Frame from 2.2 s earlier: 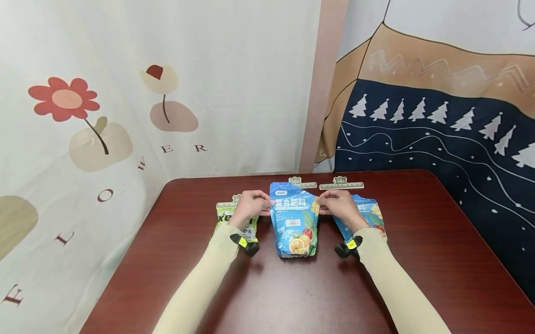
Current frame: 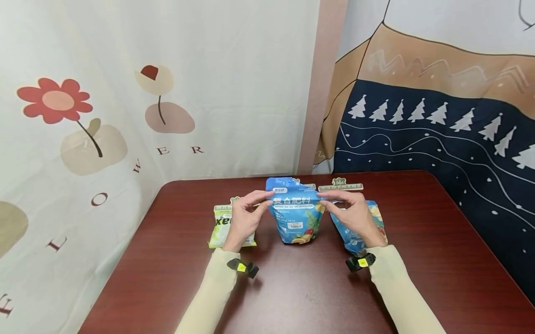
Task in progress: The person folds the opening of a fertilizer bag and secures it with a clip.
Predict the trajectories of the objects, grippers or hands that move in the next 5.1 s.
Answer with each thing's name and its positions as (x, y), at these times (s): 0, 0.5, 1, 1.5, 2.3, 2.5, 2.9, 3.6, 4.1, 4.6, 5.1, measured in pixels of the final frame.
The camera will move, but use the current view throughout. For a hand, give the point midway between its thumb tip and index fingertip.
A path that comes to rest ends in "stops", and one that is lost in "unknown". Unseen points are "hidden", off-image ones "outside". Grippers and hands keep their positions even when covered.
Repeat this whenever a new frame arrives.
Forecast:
left hand: (266, 198) (269, 200) (268, 204) (273, 204) (290, 207) (290, 208) (286, 209) (282, 209) (282, 209) (278, 209) (275, 209)
right hand: (314, 198) (312, 199) (311, 201) (307, 202) (293, 208) (293, 209) (295, 208) (298, 207) (300, 208) (303, 206) (304, 206)

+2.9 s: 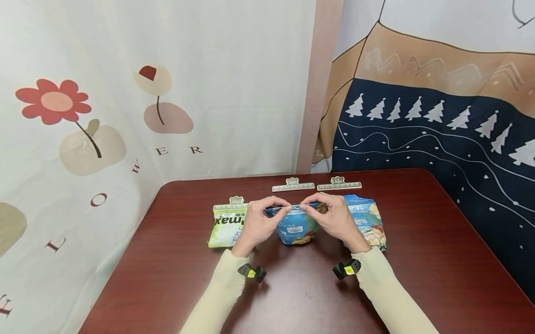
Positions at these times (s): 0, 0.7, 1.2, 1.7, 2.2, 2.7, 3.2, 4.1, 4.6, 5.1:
left hand: (284, 207) (280, 208) (281, 208) (277, 207) (273, 208) (272, 208) (269, 208) (266, 208) (264, 197) (271, 177)
right hand: (294, 206) (297, 205) (298, 206) (301, 204) (303, 204) (304, 204) (307, 203) (312, 205) stops

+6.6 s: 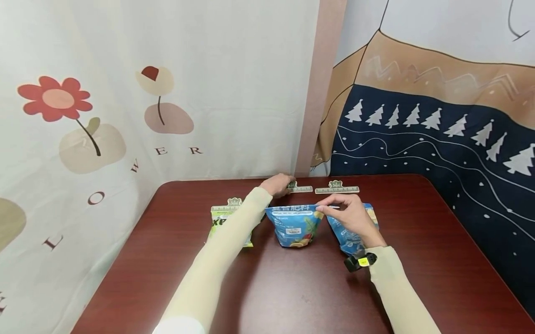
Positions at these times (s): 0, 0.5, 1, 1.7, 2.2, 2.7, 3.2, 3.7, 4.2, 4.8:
long pale bag clip: (293, 187) (294, 188) (292, 189) (286, 186) (282, 181) (278, 178) (280, 179) (282, 186) (285, 195) (291, 201)
left hand: (286, 186) (286, 185) (287, 185) (279, 183) (273, 176) (267, 172) (265, 175) (263, 183) (268, 191) (275, 195)

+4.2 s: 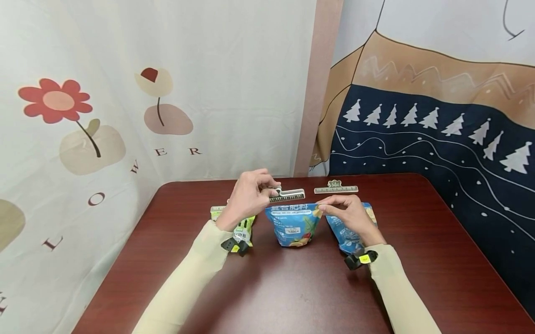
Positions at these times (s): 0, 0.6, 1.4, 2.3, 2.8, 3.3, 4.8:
long pale bag clip: (283, 195) (289, 200) (294, 203) (302, 205) (302, 206) (297, 205) (293, 194)
left hand: (267, 190) (273, 195) (280, 199) (289, 201) (292, 202) (284, 201) (262, 195)
right hand: (313, 206) (312, 207) (312, 207) (315, 207) (312, 207) (311, 206) (308, 194)

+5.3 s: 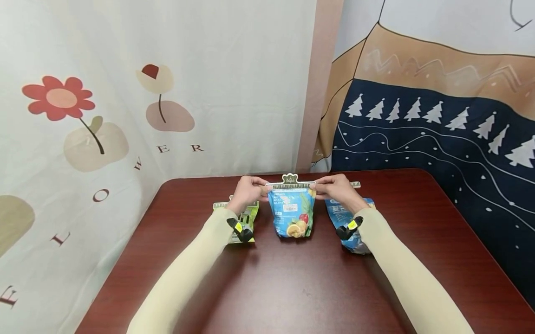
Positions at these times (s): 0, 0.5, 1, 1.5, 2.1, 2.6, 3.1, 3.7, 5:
blue fertilizer bag: (292, 212) (291, 218) (291, 223) (291, 224) (279, 218) stops
long pale bag clip: (290, 185) (289, 192) (290, 200) stops
left hand: (264, 187) (264, 195) (265, 204) (264, 206) (276, 188) (302, 181) (318, 194) (322, 201) (325, 204)
right hand: (305, 185) (303, 194) (304, 203) (304, 204) (317, 188) (341, 183) (364, 189) (367, 200) (365, 200)

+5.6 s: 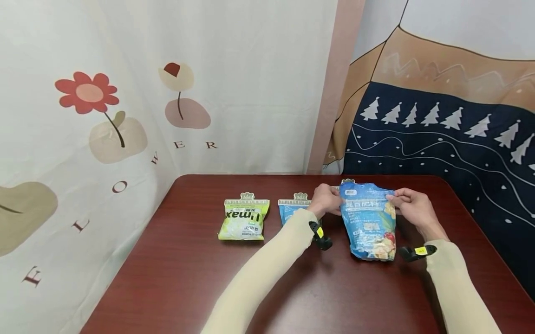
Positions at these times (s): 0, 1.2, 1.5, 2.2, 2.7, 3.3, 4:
right hand: (381, 196) (394, 193) (395, 199) (394, 201) (393, 201) stops

